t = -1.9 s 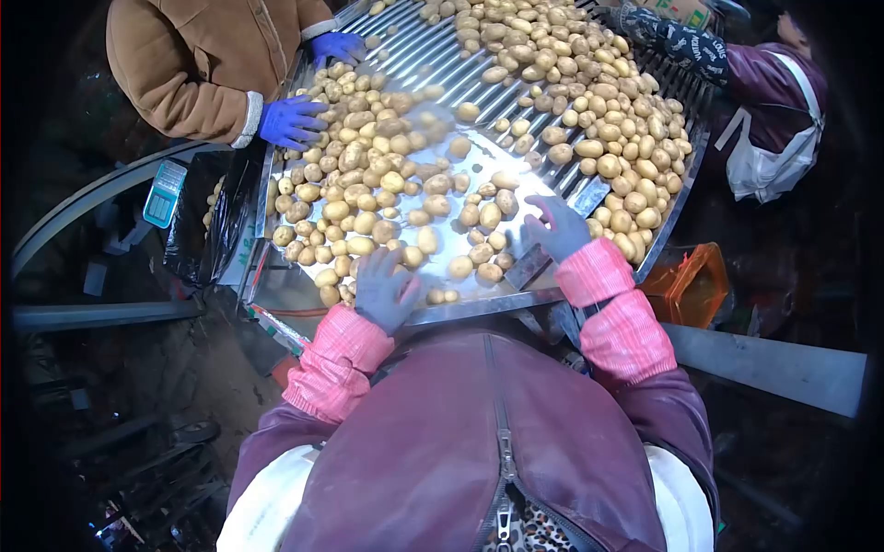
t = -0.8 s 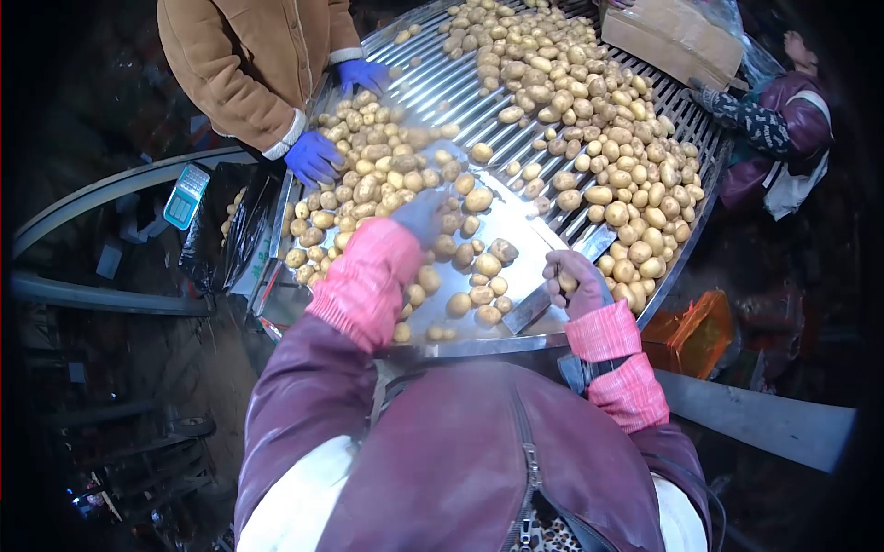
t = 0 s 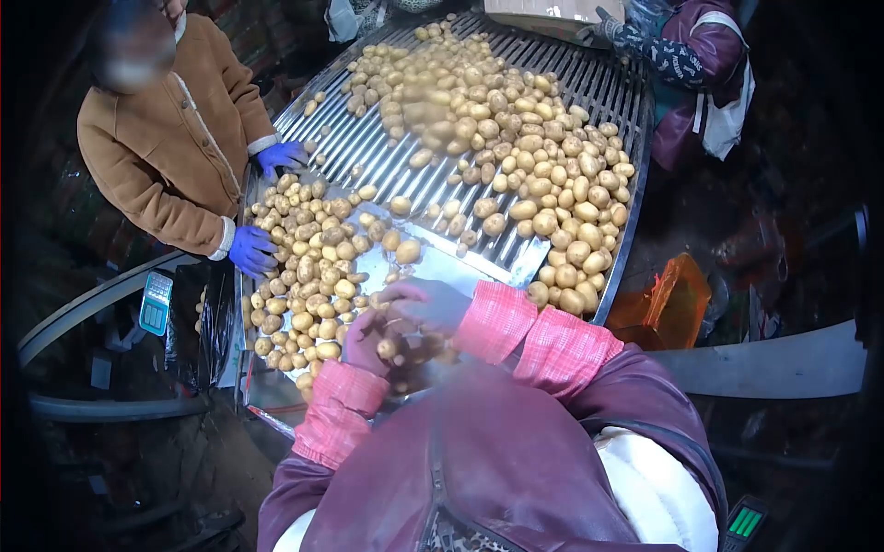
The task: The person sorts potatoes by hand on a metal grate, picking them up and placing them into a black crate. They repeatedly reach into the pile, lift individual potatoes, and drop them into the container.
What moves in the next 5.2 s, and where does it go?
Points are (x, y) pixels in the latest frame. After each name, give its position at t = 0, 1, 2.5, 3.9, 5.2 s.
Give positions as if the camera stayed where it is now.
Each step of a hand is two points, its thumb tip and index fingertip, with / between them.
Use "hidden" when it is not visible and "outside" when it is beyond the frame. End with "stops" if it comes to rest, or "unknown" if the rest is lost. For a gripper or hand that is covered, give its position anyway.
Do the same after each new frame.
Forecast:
handful of small potatoes: (389, 351) (389, 323) (602, 363) hidden hidden
left hand: (376, 311)/(399, 310) (384, 289)/(406, 290) (476, 352)/(483, 327) (411, 355)/(389, 320) (362, 409)/(358, 397)
right hand: (400, 299)/(390, 293) (468, 182)/(459, 167) (622, 346)/(595, 342) (516, 357)/(503, 362) (478, 238)/(471, 228)

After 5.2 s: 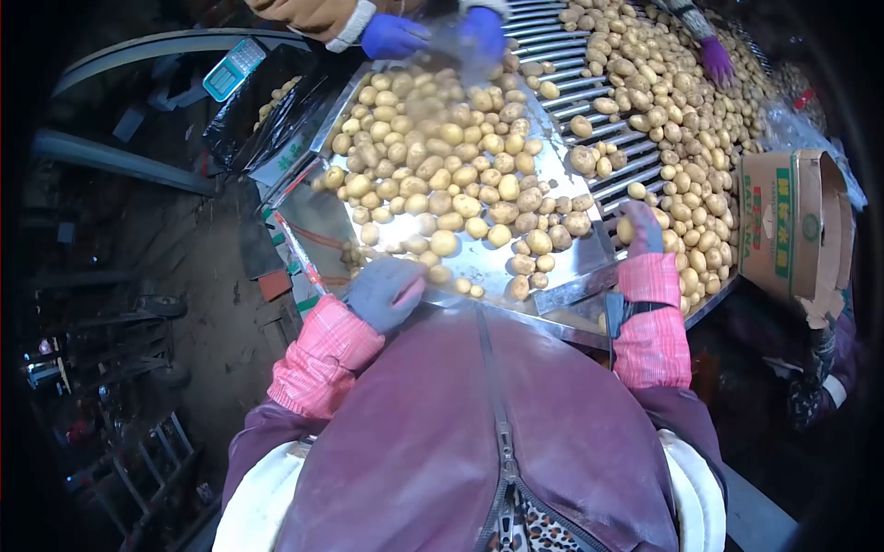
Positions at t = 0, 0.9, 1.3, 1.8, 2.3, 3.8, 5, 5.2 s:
handful of large potatoes: hidden hidden hidden hidden hidden (487, 184) (499, 198) (505, 192)
left hand: (421, 287)/(425, 273) (400, 218)/(390, 186) (425, 156)/(425, 128) (413, 169)/(419, 150) (487, 162)/(499, 161) (471, 134)/(519, 147) (489, 155)/(524, 173) (519, 164)/(529, 173)
right hand: (621, 211)/(619, 197) (557, 253)/(554, 211) (539, 224)/(535, 187) (542, 223)/(534, 186) (543, 194)/(540, 163) (535, 119)/(532, 100) (658, 122)/(654, 106) (656, 121)/(649, 111)

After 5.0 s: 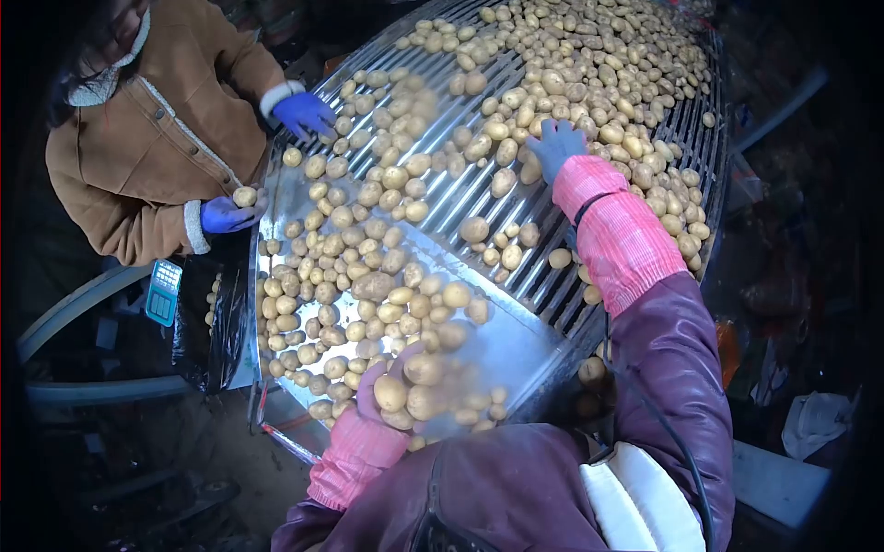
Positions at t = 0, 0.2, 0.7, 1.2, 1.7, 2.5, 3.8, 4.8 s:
handful of large potatoes: (409, 393) (406, 397) (441, 423) (532, 475) (616, 520) hidden hidden hidden
left hand: (377, 361)/(424, 346) (400, 376)/(425, 349) (409, 382)/(467, 383) (542, 449)/(567, 453) (636, 486)/(631, 501) (663, 526)/(656, 527) (446, 458)/(454, 444) (453, 423)/(458, 407)
right hand: (547, 161)/(533, 144) (543, 164)/(531, 156) (519, 398)/(512, 360) (577, 507)/(570, 471) (630, 538)/(629, 528) (641, 538)/(638, 536) (570, 271)/(585, 237) (535, 226)/(541, 189)

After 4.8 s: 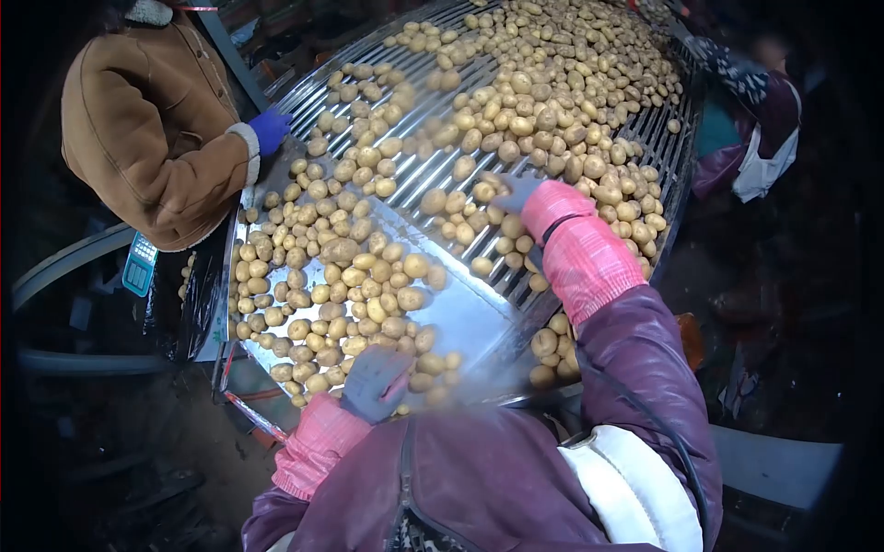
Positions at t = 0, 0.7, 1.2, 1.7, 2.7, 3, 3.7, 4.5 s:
handful of blemished potatoes: hidden hidden hidden (358, 384) (371, 410) (369, 412) (361, 412) (340, 399)
left hand: (406, 376)/(412, 359) (400, 368)/(402, 346) (393, 361)/(390, 332) (351, 364)/(370, 357) (372, 401)/(381, 380) (370, 401)/(380, 382) (344, 382)/(370, 373) (313, 371)/(356, 362)
right hand: (492, 204)/(501, 174) (435, 198)/(438, 173) (402, 239)/(393, 221) (397, 342)/(388, 302) (467, 273)/(463, 248) (429, 319)/(417, 300) (383, 338)/(370, 315) (375, 362)/(375, 342)

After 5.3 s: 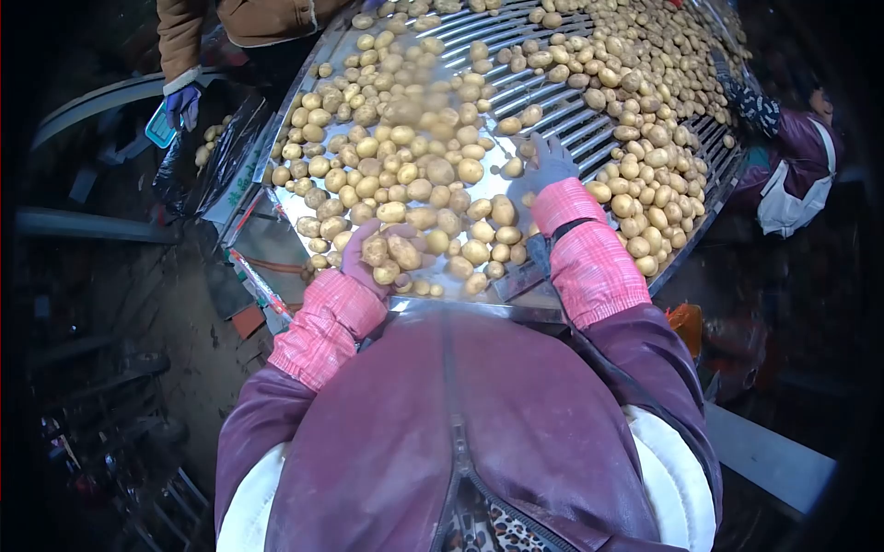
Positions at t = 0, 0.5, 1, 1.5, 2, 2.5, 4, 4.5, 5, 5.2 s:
handful of blemished potatoes: (389, 254) (387, 242) (477, 260) (544, 351) (532, 332) hidden hidden hidden hidden hidden
handful of yellow potatoes: hidden hidden hidden hidden hidden hidden (353, 292) (345, 285) (324, 307) (309, 315)
left hand: (371, 217)/(409, 230) (367, 207)/(410, 211) (484, 265)/(489, 232) (492, 327)/(505, 280) (464, 316)/(468, 278) (466, 321)/(469, 280) (330, 257)/(369, 255) (315, 253)/(353, 241) (292, 275)/(321, 275) (276, 283)/(305, 282)
right hand: (527, 166)/(531, 132) (469, 216)/(460, 213) (491, 233)/(461, 230) (562, 335)/(526, 324) (553, 321)/(538, 324) (535, 250)/(533, 224) (445, 183)/(435, 162) (493, 174)/(494, 159) (410, 197)/(415, 184) (375, 229)/(378, 220)

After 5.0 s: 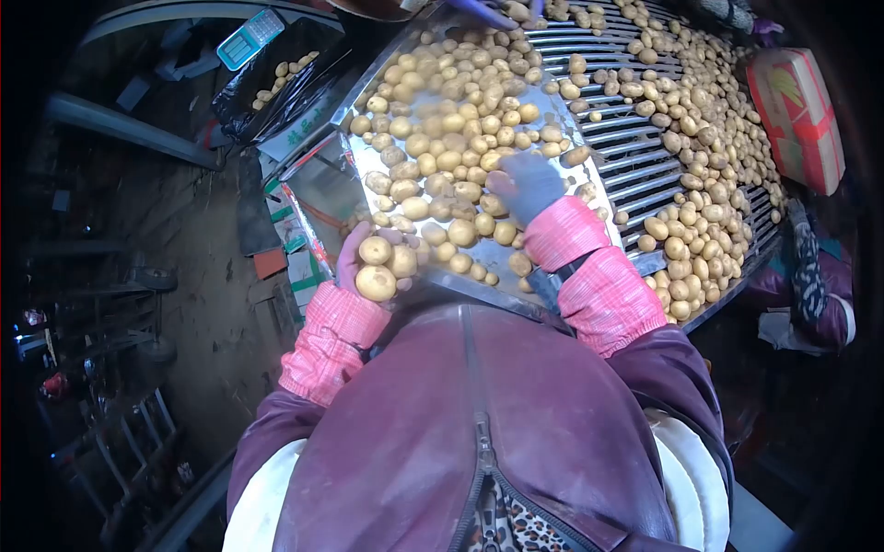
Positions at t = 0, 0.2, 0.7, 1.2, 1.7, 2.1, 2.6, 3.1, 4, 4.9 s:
handful of yellow potatoes: (384, 265) (367, 269) (278, 261) (370, 298) (385, 288) (373, 292) (383, 280) (390, 267) (452, 224) (454, 215)
left hand: (359, 224)/(390, 233) (340, 227)/(372, 235) (242, 234)/(274, 230) (357, 261)/(391, 243) (372, 256)/(404, 249) (357, 257)/(391, 245) (370, 246)/(403, 236) (384, 233)/(413, 226) (437, 183)/(472, 189) (445, 175)/(477, 181)
right hand: (494, 182)/(500, 171) (451, 203)/(455, 195) (404, 235)/(396, 218) (391, 259)/(382, 238) (509, 160)/(509, 144) (505, 203)/(491, 186) (572, 268)/(580, 232) (548, 230)/(549, 215) (494, 195)/(492, 168) (604, 175)/(606, 160)

